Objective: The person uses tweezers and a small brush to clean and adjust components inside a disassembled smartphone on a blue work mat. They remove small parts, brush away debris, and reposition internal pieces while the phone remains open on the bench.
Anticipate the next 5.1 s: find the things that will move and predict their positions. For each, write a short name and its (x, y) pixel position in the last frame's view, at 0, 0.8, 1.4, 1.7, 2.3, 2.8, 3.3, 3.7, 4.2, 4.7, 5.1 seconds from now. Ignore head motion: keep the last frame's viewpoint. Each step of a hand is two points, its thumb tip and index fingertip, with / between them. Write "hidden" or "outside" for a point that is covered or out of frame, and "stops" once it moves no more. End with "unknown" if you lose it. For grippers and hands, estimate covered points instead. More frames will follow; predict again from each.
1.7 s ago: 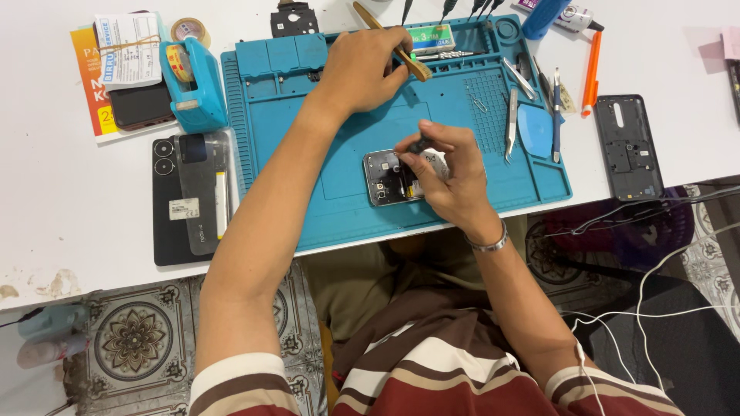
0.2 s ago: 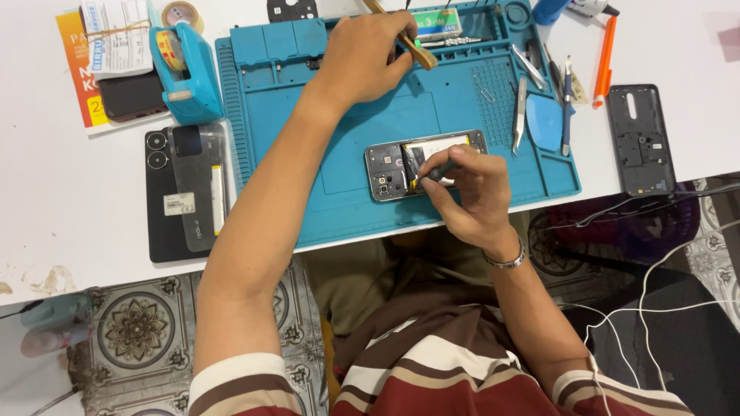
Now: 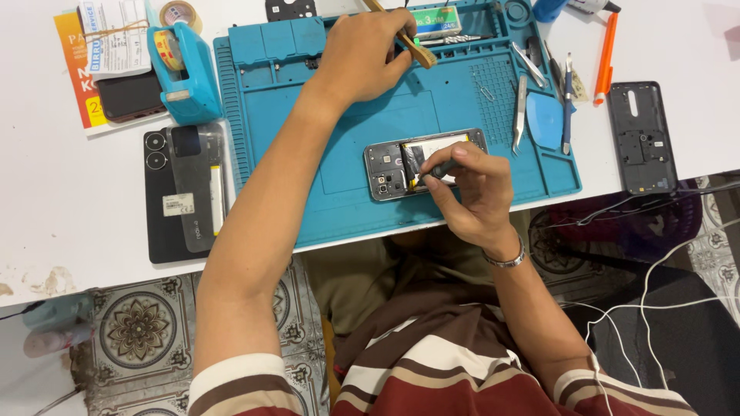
small dark precision screwdriver: (438, 171) (420, 182) (425, 177) (425, 178) stops
right hand: (427, 181)/(455, 150) (421, 192)/(429, 169) (425, 186)/(436, 159) (424, 198)/(434, 158) (429, 192)/(437, 164) (425, 194)/(445, 169) (422, 185)/(447, 159) (423, 184)/(448, 156) (423, 185)/(450, 158) (424, 184)/(453, 156) (418, 191)/(446, 165)

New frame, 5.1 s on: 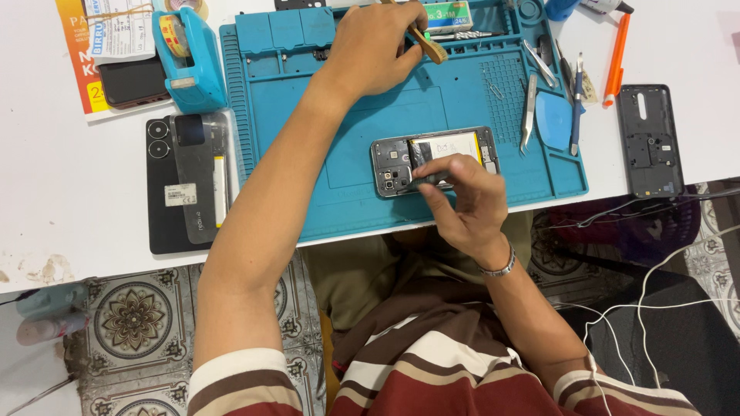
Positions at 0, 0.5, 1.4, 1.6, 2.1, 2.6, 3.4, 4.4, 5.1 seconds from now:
small dark precision screwdriver: (429, 179) (423, 185) (409, 181) (413, 182) (418, 178) (410, 174) (394, 168) (394, 168) (388, 178)
right hand: (422, 187)/(452, 161) (417, 199)/(419, 176) (404, 203)/(415, 168) (402, 218)/(414, 174) (407, 191)/(426, 158) (406, 185)/(426, 155) (388, 178)/(399, 147) (380, 182)/(392, 147) (382, 187)/(387, 158)

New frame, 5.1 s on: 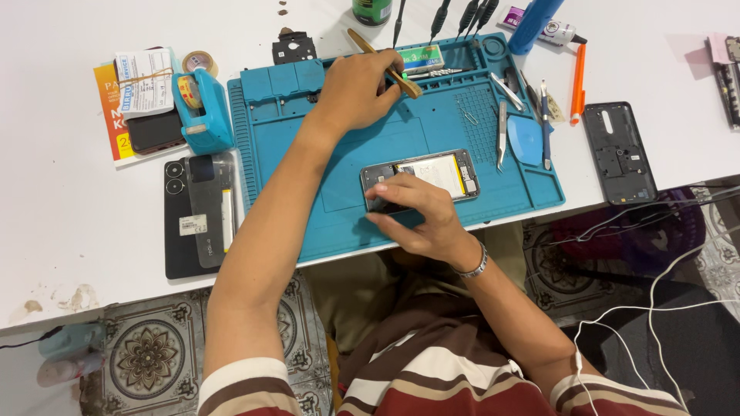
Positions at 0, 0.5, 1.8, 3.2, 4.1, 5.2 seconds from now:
small dark precision screwdriver: (379, 203) (389, 189) (390, 180) (385, 178) (374, 196) (382, 190)
right hand: (376, 213)/(376, 185) (385, 199)/(391, 165) (388, 191)/(401, 161) (381, 192)/(398, 153) (371, 208)/(371, 183) (366, 196)/(379, 170)

